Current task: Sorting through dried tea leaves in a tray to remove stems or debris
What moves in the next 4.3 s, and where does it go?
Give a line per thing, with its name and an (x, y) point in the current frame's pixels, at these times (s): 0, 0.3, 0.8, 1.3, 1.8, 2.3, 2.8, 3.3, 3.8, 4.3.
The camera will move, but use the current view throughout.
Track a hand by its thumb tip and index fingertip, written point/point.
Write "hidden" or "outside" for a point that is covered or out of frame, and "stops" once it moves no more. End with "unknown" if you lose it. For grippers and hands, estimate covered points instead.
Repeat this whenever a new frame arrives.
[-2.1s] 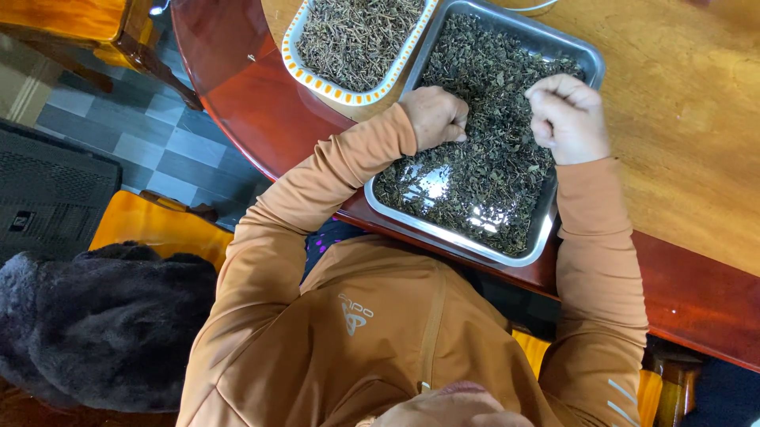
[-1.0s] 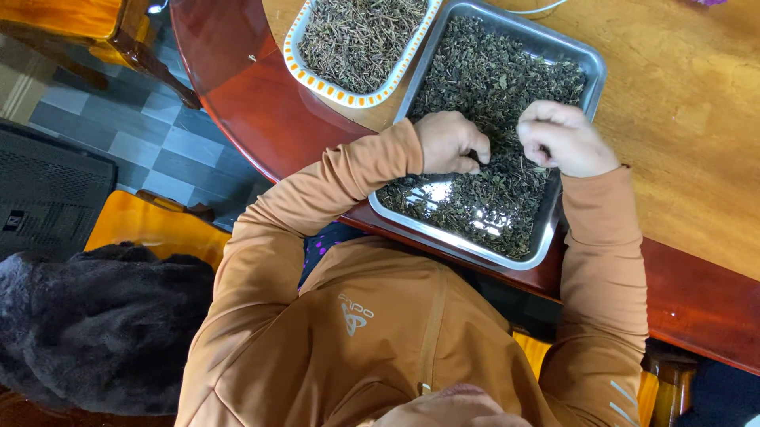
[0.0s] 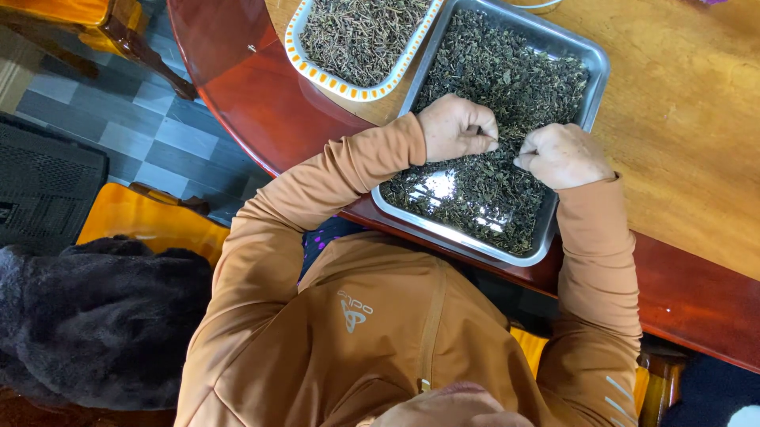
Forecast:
left hand: (494, 139)/(496, 141) (501, 131)/(499, 134) (504, 115)/(498, 129) (500, 106)/(494, 123) (482, 101)/(484, 102) (498, 112)/(500, 107) (482, 105)/(478, 110) (487, 122)/(476, 118) (490, 118)/(483, 117) (490, 129)/(486, 126)
right hand: (520, 159)/(520, 157) (521, 155)/(523, 152) (513, 165)/(515, 163) (512, 169)/(512, 166) (567, 116)/(566, 112) (522, 121)/(534, 111) (514, 128)/(515, 130) (511, 144)/(514, 146) (512, 139)/(511, 137) (516, 134)/(524, 135)

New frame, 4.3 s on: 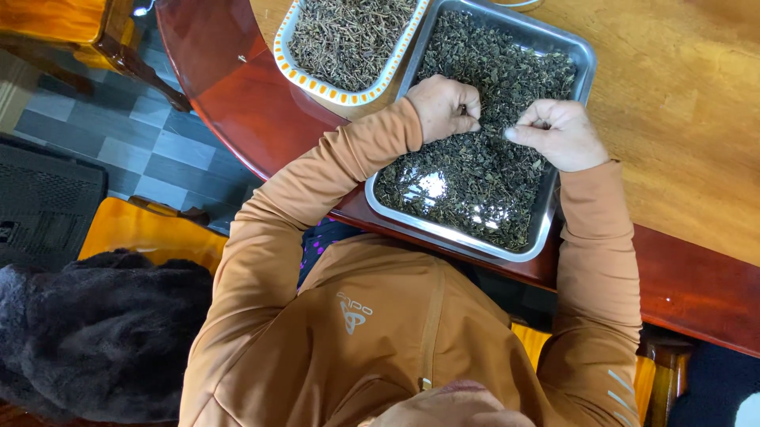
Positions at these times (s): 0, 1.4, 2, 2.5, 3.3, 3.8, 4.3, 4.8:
left hand: (480, 126)/(475, 123) (439, 13)/(442, 2) (488, 113)/(490, 110) (469, 101)/(467, 104) (484, 98)/(480, 102) (497, 71)/(492, 73) (494, 88)/(496, 83) (473, 67)/(492, 60)
right hand: (506, 130)/(514, 130) (529, 33)/(508, 56) (506, 83)/(494, 118) (515, 111)/(516, 114) (513, 111)/(511, 110) (497, 120)/(483, 115) (513, 106)/(511, 107) (537, 96)/(533, 83)

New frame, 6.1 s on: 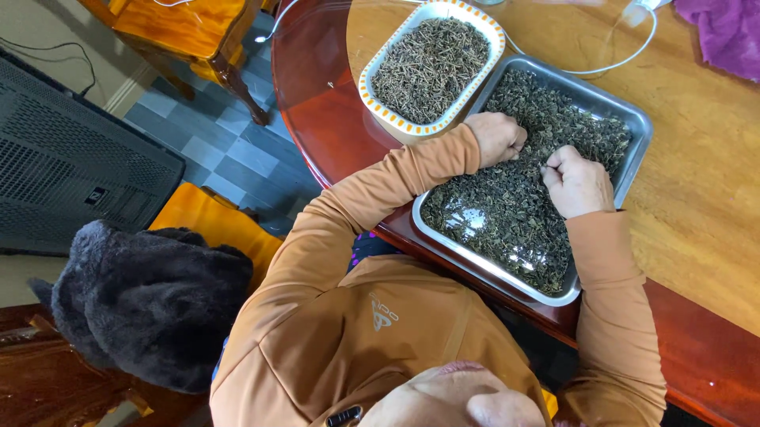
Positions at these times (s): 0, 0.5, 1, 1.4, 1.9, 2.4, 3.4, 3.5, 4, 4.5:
left hand: (516, 155)/(513, 152) (526, 160)/(517, 152) (543, 121)/(538, 121) (537, 144)/(543, 137) (514, 159)/(513, 158) (511, 153)/(508, 151) (519, 155)/(512, 150) (519, 156)/(514, 153) (527, 156)/(523, 153) (536, 155)/(533, 153)
right hand: (549, 170)/(551, 164) (548, 165)/(559, 162) (557, 167)/(561, 167) (565, 168)/(557, 160) (564, 159)/(555, 155) (555, 160)/(552, 155) (542, 175)/(536, 162) (542, 174)/(540, 167) (539, 164)/(541, 153) (535, 170)/(541, 169)

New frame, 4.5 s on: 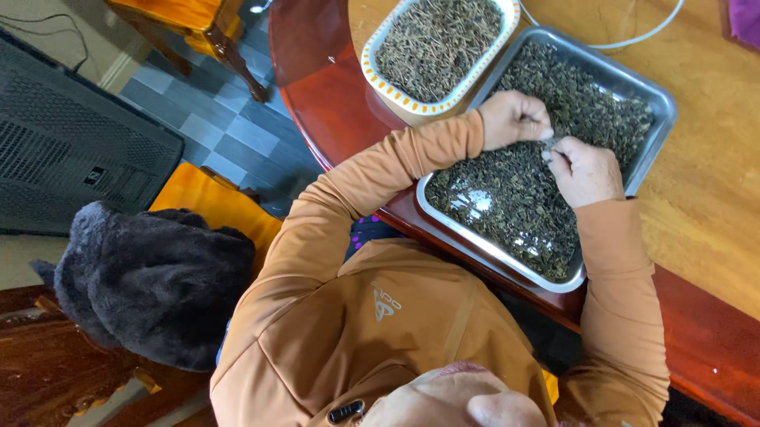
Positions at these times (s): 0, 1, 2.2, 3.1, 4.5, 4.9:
left hand: (550, 138)/(548, 135) (535, 108)/(535, 113) (531, 124)/(532, 126) (533, 128)/(532, 127) (543, 93)/(547, 93) (560, 156)/(568, 153)
right hand: (548, 154)/(554, 153) (579, 144)/(577, 143) (554, 155)/(556, 149) (608, 135)/(598, 132) (562, 163)/(564, 166) (605, 146)/(605, 137)

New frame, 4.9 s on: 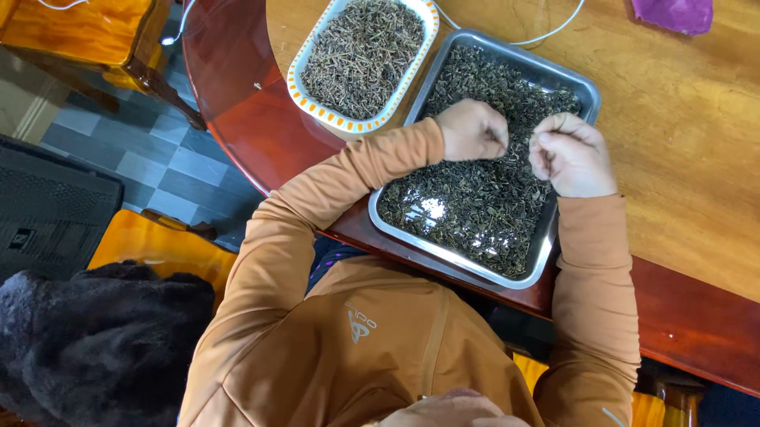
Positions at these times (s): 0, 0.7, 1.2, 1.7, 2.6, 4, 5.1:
left hand: (502, 151)/(508, 148) (504, 131)/(505, 127) (488, 120)/(490, 119) (488, 106)/(486, 111) (474, 102)/(470, 101) (482, 136)/(485, 131) (495, 140)/(503, 118)
right hand: (541, 137)/(539, 128) (538, 134)/(538, 131) (510, 125)/(506, 125) (487, 148)/(482, 139) (508, 135)/(511, 135) (513, 150)/(510, 134) (504, 139)/(501, 135)

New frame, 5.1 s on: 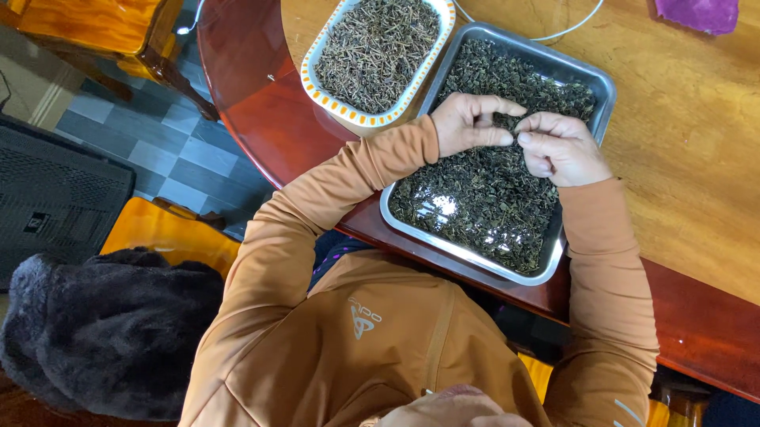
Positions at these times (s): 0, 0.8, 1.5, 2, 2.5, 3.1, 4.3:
left hand: (511, 137)/(519, 116) (514, 137)/(523, 117) (492, 92)/(491, 99) (502, 115)/(499, 119) (502, 113)/(497, 118) (502, 134)/(503, 135) (504, 112)/(509, 111)
right hand: (519, 137)/(516, 132) (530, 131)/(524, 125) (520, 143)/(516, 136) (548, 117)/(550, 125) (530, 186)/(535, 184) (536, 157)/(533, 159) (505, 163)/(497, 150)

